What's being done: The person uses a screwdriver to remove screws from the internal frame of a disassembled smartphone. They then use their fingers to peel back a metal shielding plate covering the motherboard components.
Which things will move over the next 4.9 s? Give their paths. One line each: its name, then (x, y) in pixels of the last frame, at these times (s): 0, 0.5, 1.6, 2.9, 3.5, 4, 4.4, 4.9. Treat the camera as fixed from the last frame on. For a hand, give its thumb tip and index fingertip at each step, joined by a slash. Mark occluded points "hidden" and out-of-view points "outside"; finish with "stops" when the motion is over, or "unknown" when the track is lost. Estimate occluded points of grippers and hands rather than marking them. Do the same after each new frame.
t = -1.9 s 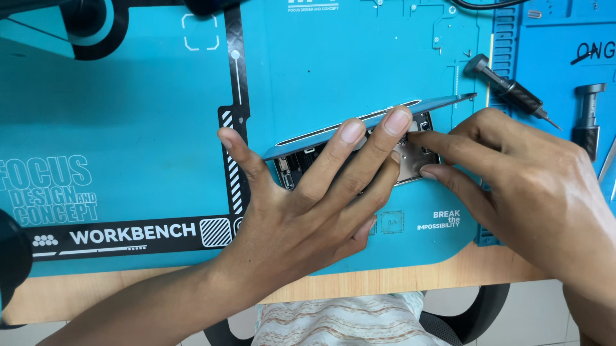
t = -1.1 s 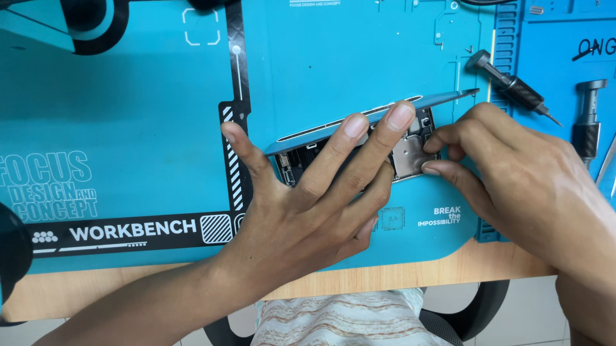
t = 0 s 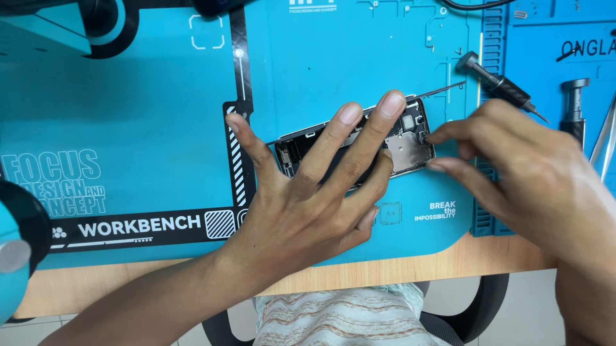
left hand: (370, 178)/(373, 156) (364, 172)/(370, 160) (366, 182)/(369, 151) (362, 177)/(382, 137) (362, 173)/(380, 142) (365, 168)/(385, 143) (386, 167)/(400, 133) (360, 167)/(403, 125)
right hand: (438, 168)/(437, 138) (437, 170)/(433, 145) (423, 169)/(419, 128) (424, 149)/(420, 136) (421, 153)/(416, 130) (408, 166)/(415, 136) (404, 166)/(409, 148) (424, 179)/(418, 150)

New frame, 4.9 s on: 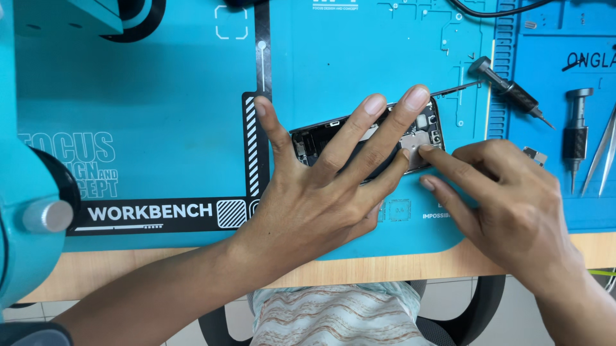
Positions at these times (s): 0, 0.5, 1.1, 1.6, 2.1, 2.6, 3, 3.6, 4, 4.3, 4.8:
precision screwdriver with black grip: (510, 90) (510, 90) (510, 90) (510, 90) (510, 90) (507, 81) (552, 69) outside (611, 66) outside (561, 151)
left hand: (373, 160)/(417, 120) (376, 166)/(415, 133) (378, 163)/(413, 132) (370, 173)/(417, 133) (373, 179)/(400, 147) (359, 164)/(402, 142) (338, 160)/(404, 146) (357, 180)/(403, 151) (365, 178)/(404, 150) (369, 185)/(407, 150) (360, 152)/(394, 145)
right hand: (432, 176)/(428, 148) (427, 186)/(424, 155) (437, 188)/(427, 157) (439, 187)/(428, 155) (515, 134)/(526, 95) (500, 82)/(502, 62) unknown

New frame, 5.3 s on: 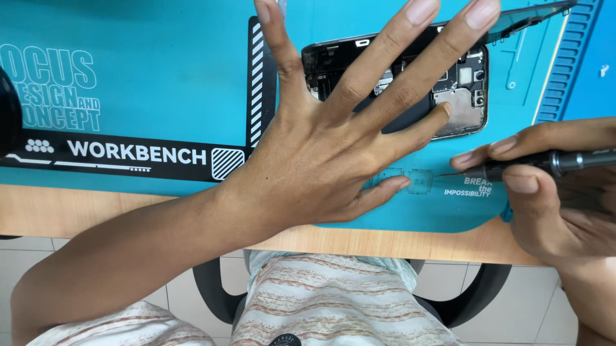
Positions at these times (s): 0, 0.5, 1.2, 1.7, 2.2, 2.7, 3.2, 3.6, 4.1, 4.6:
precision screwdriver with black grip: (549, 163) (532, 159) (490, 161) (486, 159) (537, 136) (536, 136) (535, 135) (529, 134) (536, 130) (605, 87)
left hand: (409, 161)/(449, 85) (393, 170)/(465, 86) (394, 146)/(454, 86) (386, 129)/(452, 92) (395, 157)/(437, 94) (429, 154)/(420, 94) (417, 137)/(416, 96) (415, 124)/(414, 101) (398, 128)/(413, 102) (415, 158)/(412, 97)
right hand: (517, 159)/(501, 157) (500, 155)/(484, 153) (452, 166)/(458, 144) (446, 164)/(465, 136) (526, 141)/(500, 126) (528, 142)/(502, 126) (528, 140)/(502, 126) (520, 134)/(562, 78) (533, 132)/(527, 109) outside

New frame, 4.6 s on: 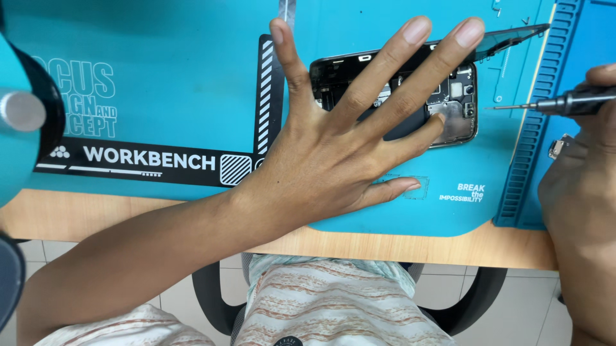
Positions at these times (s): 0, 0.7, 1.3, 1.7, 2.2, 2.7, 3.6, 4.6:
precision screwdriver with black grip: (577, 102) (565, 97) (558, 94) (556, 92) (556, 93) (555, 95) (544, 101) (501, 92)
left hand: (410, 166)/(406, 110) (402, 165)/(428, 111) (393, 151)/(427, 114) (385, 151)/(421, 119) (382, 150)/(421, 121) (379, 147)/(419, 121) (374, 142)/(421, 118) (380, 157)/(443, 120)
right hand: (615, 108)/(588, 80) (537, 95)/(544, 83) (531, 89)/(569, 62) (530, 88)/(605, 42) (529, 87)/(610, 40) (528, 90)/(560, 65) (495, 106)/(562, 51) (453, 89)/(490, 73)

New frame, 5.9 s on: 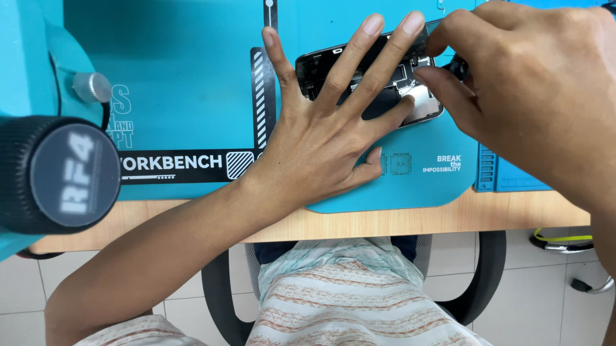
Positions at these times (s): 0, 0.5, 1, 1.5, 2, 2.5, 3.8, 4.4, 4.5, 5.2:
precision screwdriver with black grip: (456, 68) (557, 50) (409, 171) (392, 184) (444, 159) (508, 149) (491, 105) stops
left hand: (368, 135)/(408, 99) (369, 113)/(395, 103) (403, 77)/(383, 93) (401, 78)/(380, 97) (363, 85)/(381, 105) (371, 90)/(375, 111) (396, 123)/(382, 114) (406, 87)/(381, 121) (404, 86)/(380, 124) (397, 84)/(375, 124)
right hand: (422, 73)/(441, 51) (555, 65)/(540, 60) (410, 175)/(397, 155) (407, 165)/(393, 172) (441, 144)/(432, 153) (478, 140)/(486, 155) (459, 112)/(524, 72) (457, 107)/(525, 66) (457, 107)/(524, 68) (455, 107)/(523, 75)

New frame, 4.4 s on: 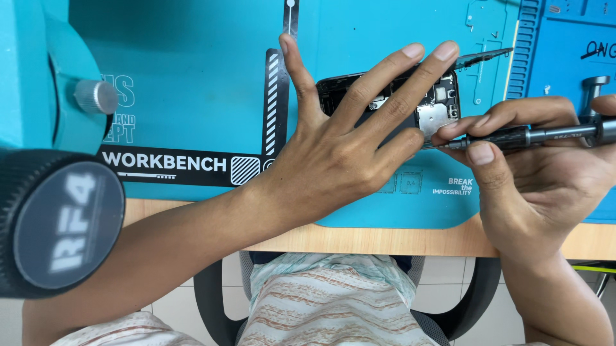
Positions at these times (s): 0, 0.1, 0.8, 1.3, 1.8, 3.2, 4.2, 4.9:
precision screwdriver with black grip: (525, 137) (525, 138) (523, 140) (522, 140) (526, 140) (501, 98) (454, 108) (462, 105)
left hand: (427, 108)/(397, 141) (425, 107)/(396, 143) (419, 104)/(391, 143) (420, 104)/(391, 144) (419, 102)/(392, 141) (401, 151)/(409, 113) (398, 160)/(408, 123) (397, 159)/(419, 115)
right hand: (481, 136)/(565, 105) (481, 136)/(563, 107) (479, 136)/(560, 114) (478, 137)/(558, 116) (483, 134)/(510, 127) (471, 94)/(541, 62) (441, 114)/(458, 91) (443, 110)/(449, 86)

